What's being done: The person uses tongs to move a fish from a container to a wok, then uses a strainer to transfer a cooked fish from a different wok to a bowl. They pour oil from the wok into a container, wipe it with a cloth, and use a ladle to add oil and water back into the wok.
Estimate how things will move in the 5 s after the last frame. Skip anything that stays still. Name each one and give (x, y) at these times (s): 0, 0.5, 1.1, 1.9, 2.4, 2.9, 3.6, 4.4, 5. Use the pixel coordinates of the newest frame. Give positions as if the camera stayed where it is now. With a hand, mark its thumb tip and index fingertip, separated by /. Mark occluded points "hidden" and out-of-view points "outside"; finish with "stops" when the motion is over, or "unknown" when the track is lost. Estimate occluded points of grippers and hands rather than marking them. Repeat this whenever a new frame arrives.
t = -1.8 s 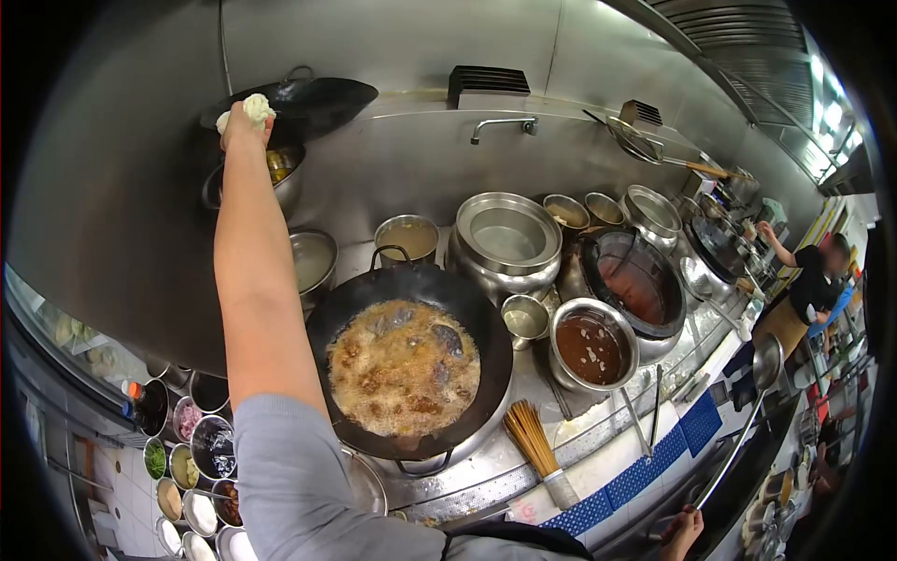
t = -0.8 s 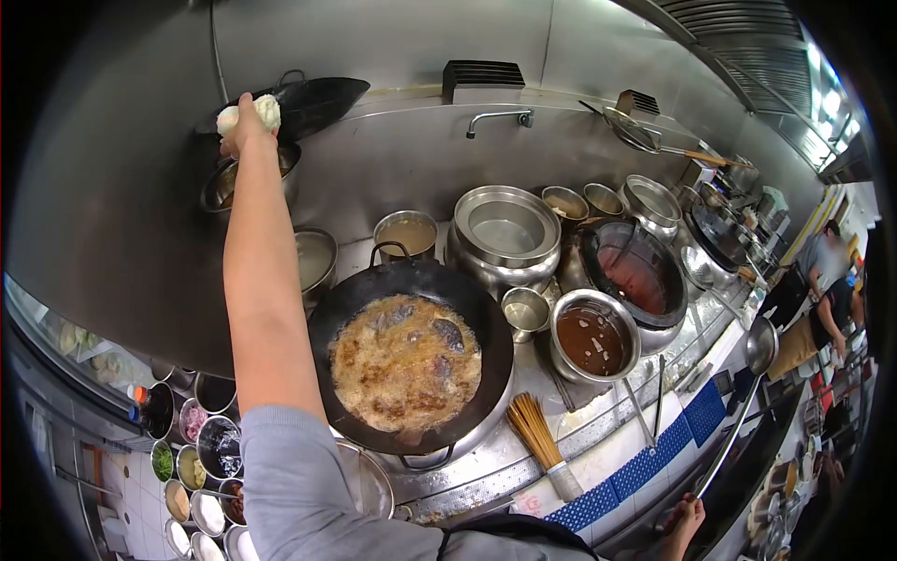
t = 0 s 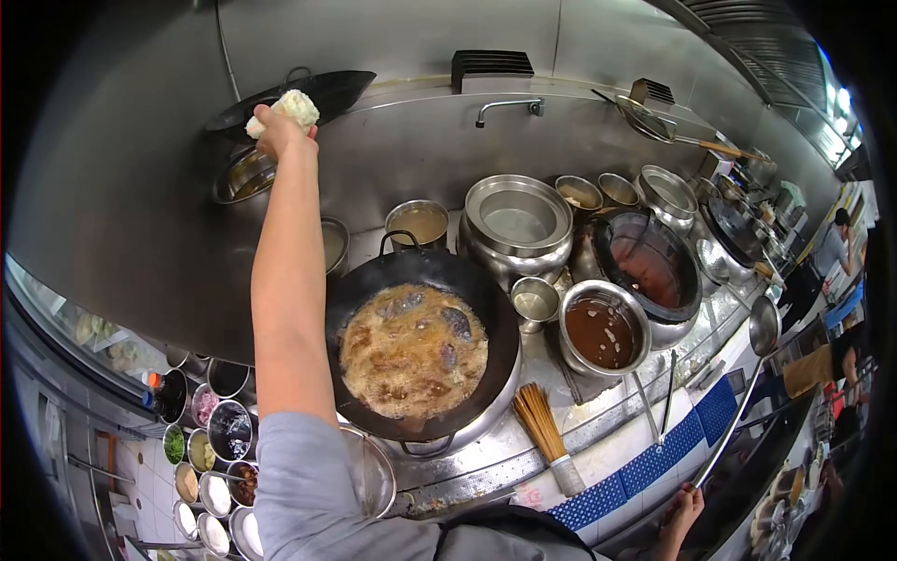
white cloth: (290, 111) (425, 279) (452, 490) (417, 450) (427, 451) (508, 437) (675, 341) (685, 316) (677, 331)
long steel ladle with wooden grip: (739, 411) (681, 313) (638, 351) (453, 283) (458, 285) (603, 237) (729, 223) (704, 224) (707, 222)
black wok with frying fish: (418, 346) (418, 346) (418, 346) (415, 349) (415, 356) (484, 322) (660, 274) (662, 264) (655, 265)
left hand: (262, 104)/(278, 120) (424, 240)/(429, 239) (424, 485)/(448, 474) (409, 433)/(416, 433) (414, 435)/(420, 435) (498, 416)/(505, 420) (672, 326)/(674, 327) (683, 305)/(681, 305) (688, 316)/(678, 308)
right hand: (684, 491)/(686, 488) (650, 408)/(650, 391) (653, 395)/(650, 391) (483, 306)/(492, 309) (485, 296)/(489, 298) (614, 244)/(620, 247) (732, 233)/(733, 236) (712, 240)/(712, 243) (720, 262)/(714, 251)

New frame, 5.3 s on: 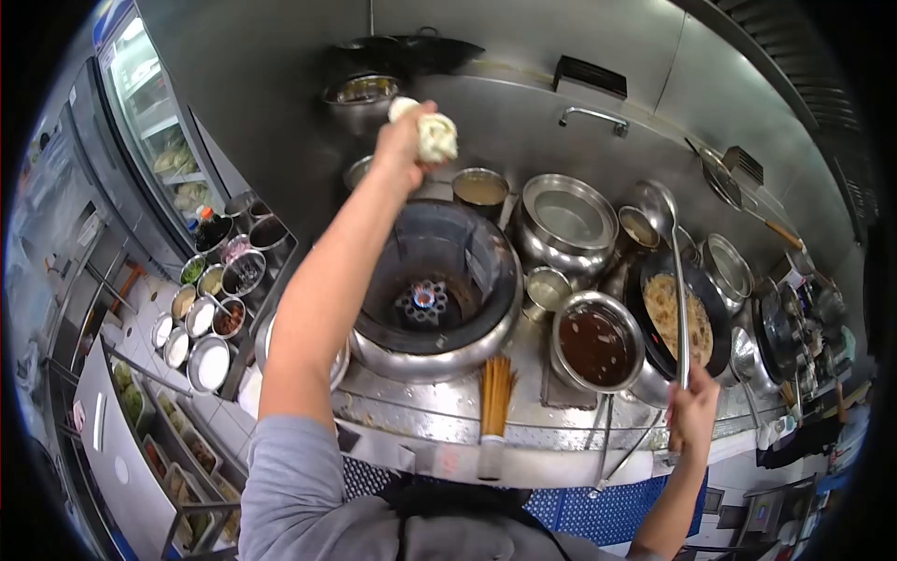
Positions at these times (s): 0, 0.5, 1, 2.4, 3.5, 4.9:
white cloth: (432, 133) (378, 43) (383, 49) (361, 346) (288, 459) (587, 430)
long steel ladle with wooden grip: (681, 302) (650, 334) (637, 328) (596, 383) (514, 438) (503, 443)
empty black wok: (406, 55) (406, 55) (414, 46) (408, 281) (440, 261) (440, 261)
wire mesh strainer: (269, 348) (269, 348) (269, 348) (269, 348) (297, 358) (611, 350)
left hand: (435, 104)/(441, 115) (350, 23)/(381, 38) (387, 32)/(386, 45) (358, 327)/(359, 327) (285, 446)/(293, 443) (601, 409)/(608, 420)
right hand: (676, 387)/(680, 358) (616, 432)/(634, 400) (601, 418)/(618, 390) (567, 477)/(577, 451) (482, 503)/(506, 487) (612, 488)/(602, 484)

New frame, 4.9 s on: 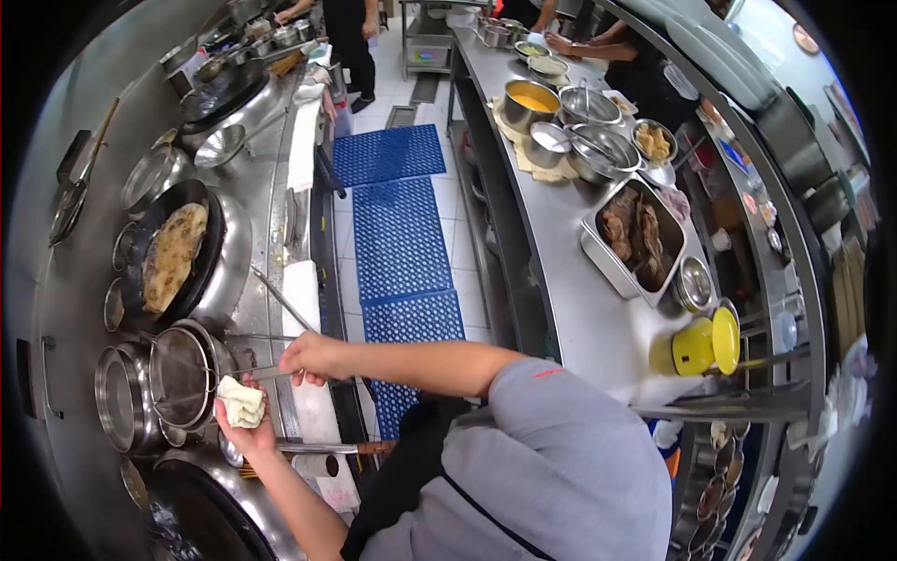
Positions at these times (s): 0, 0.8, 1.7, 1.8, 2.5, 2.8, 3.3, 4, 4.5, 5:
white cloth: (241, 403) (168, 409) (202, 316) (203, 314) (210, 322) (209, 322) (209, 330) (215, 354) outside outside
long steel ladle with wooden grip: (308, 447) (308, 447) (308, 447) (308, 447) (308, 447) (308, 447) (308, 447) (308, 447) (308, 447) (289, 429)
left hand: (214, 400)/(229, 378) (152, 403)/(159, 397) (198, 292)/(187, 330) (198, 293)/(188, 327) (204, 296)/(191, 337) (202, 295)/(189, 339) (204, 306)/(191, 344) (218, 340)/(209, 353) outside/(294, 554) outside
right hand: (282, 363)/(286, 370) (368, 238)/(364, 245) (322, 227)/(320, 227) (322, 226)/(320, 226) (322, 225)/(320, 226) (321, 223)/(319, 224) (321, 223)/(319, 224) (369, 266)/(373, 272) (412, 352)/(423, 359) (346, 434)/(349, 420)

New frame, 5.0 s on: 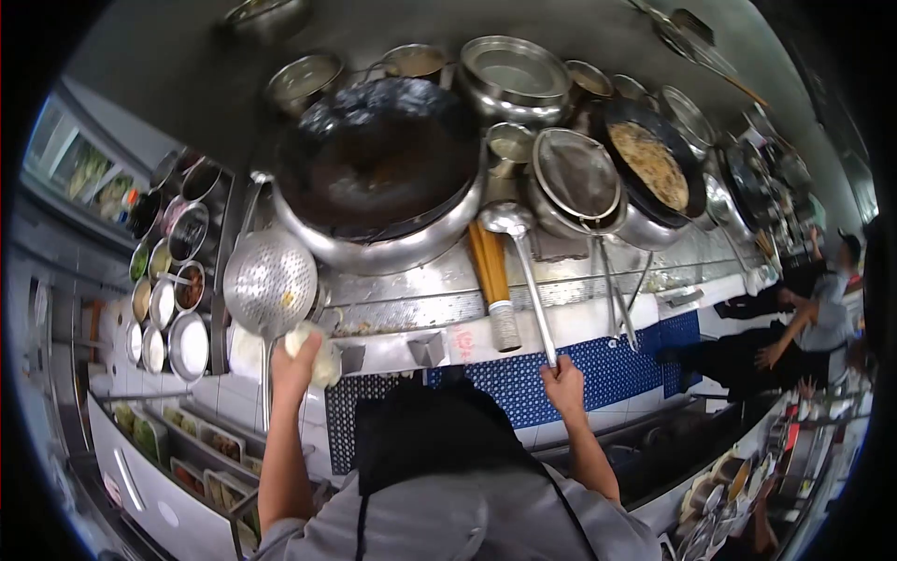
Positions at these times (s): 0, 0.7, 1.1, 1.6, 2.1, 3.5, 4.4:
white cloth: (317, 355) (280, 409) (247, 388) (205, 395) (290, 399) (374, 361) (259, 397)
long steel ladle with wooden grip: (537, 302) (548, 100) (536, 94) (475, 187) (517, 263) (505, 313) (505, 313)
bamboo wok brush: (493, 285) (493, 285) (493, 285) (493, 285) (493, 285) (454, 279) (528, 267)
left hand: (315, 342)/(305, 339) (285, 401)/(260, 395) (254, 381)/(237, 380) (211, 388)/(210, 383) (291, 398)/(293, 373) (371, 329)/(388, 341) (267, 391)/(250, 374)
right hand: (546, 370)/(557, 372) (545, 125)/(544, 126) (558, 84)/(547, 86) (518, 216)/(473, 215) (507, 364)/(525, 328) (460, 342)/(463, 341) (520, 326)/(531, 282)

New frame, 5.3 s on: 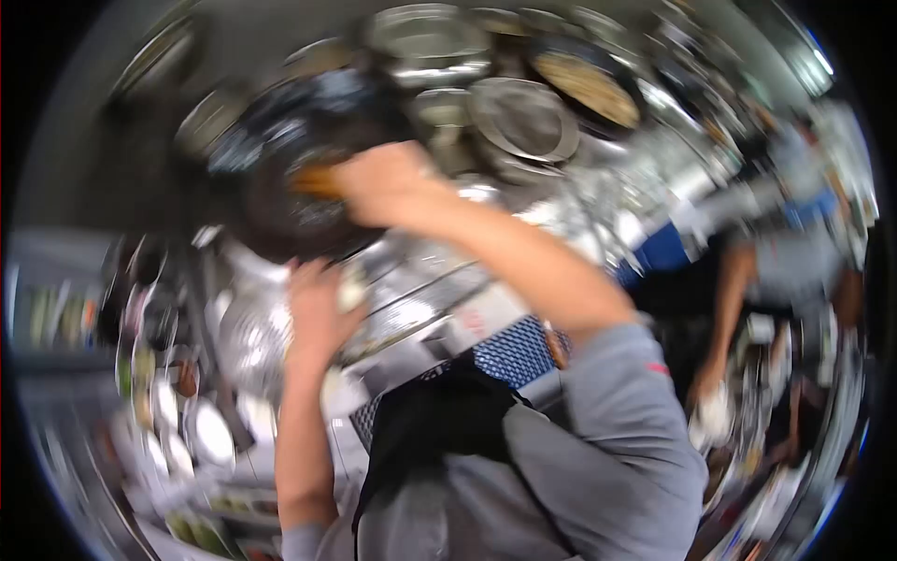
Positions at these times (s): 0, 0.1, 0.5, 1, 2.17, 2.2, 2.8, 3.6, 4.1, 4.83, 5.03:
white cloth: (349, 290) (352, 291) (348, 293) (315, 398) (258, 351) (260, 332) (307, 312) (270, 356) (308, 467) (264, 459) (303, 338)
perforated steel skimmer: (256, 341) (256, 341) (256, 341) (256, 341) (189, 202) (200, 190) (296, 156) (203, 186) (247, 331) (261, 352) (261, 352)
bamboo wok brush: (334, 180) (358, 185) (276, 173) (267, 204) (363, 135) (366, 131) (318, 174) (352, 144) (309, 146) (291, 230) (353, 176)
left hand: (360, 303)/(340, 275) (357, 301)/(339, 273) (357, 309)/(338, 285) (335, 402)/(309, 385) (261, 346)/(237, 337) (259, 328)/(235, 319) (311, 307)/(297, 295) (274, 353)/(251, 340) (307, 469)/(298, 454) (251, 456)/(251, 440) (264, 325)/(289, 317)
right hand: (364, 202)/(362, 190) (379, 199)/(374, 185) (283, 198)/(284, 180) (270, 231)/(266, 210) (401, 197)/(395, 146) (407, 195)/(402, 143) (376, 217)/(365, 181) (380, 187)/(369, 156) (318, 175)/(317, 161) (306, 259)/(287, 229) (355, 186)/(355, 176)

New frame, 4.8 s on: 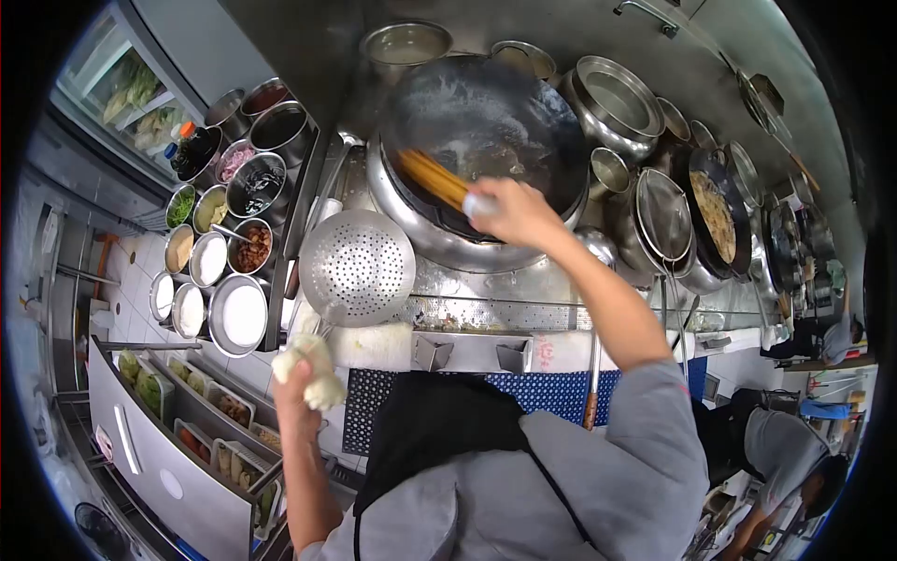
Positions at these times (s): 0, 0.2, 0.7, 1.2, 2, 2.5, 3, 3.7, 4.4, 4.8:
white cloth: (311, 370) (421, 284) (478, 240) (441, 253) (500, 262) (419, 322) (468, 242) (479, 240) (478, 242) (439, 301)
empty black wok: (484, 146) (484, 146) (482, 151) (488, 158) (548, 133) (461, 164) (500, 154) (492, 148) stops
bamboo wok brush: (447, 187) (526, 180) (551, 137) (561, 232) (567, 235) (576, 276) (609, 237) (575, 108) (546, 129) (583, 108)
left hand: (305, 360)/(303, 345) (398, 251)/(414, 259) (479, 220)/(483, 225) (448, 227)/(450, 230) (515, 264)/(498, 240) (423, 305)/(415, 293) (471, 223)/(473, 224) (480, 222)/(481, 225) (476, 214)/(480, 227) (441, 298)/(444, 279)
right hand: (479, 223)/(474, 187) (547, 193)/(547, 184) (556, 170)/(558, 159) (601, 253)/(589, 221) (551, 300)/(572, 259) (562, 358)/(595, 309) (602, 326)/(622, 285) (576, 156)/(577, 138) (557, 165)/(565, 151) (581, 152)/(585, 143)

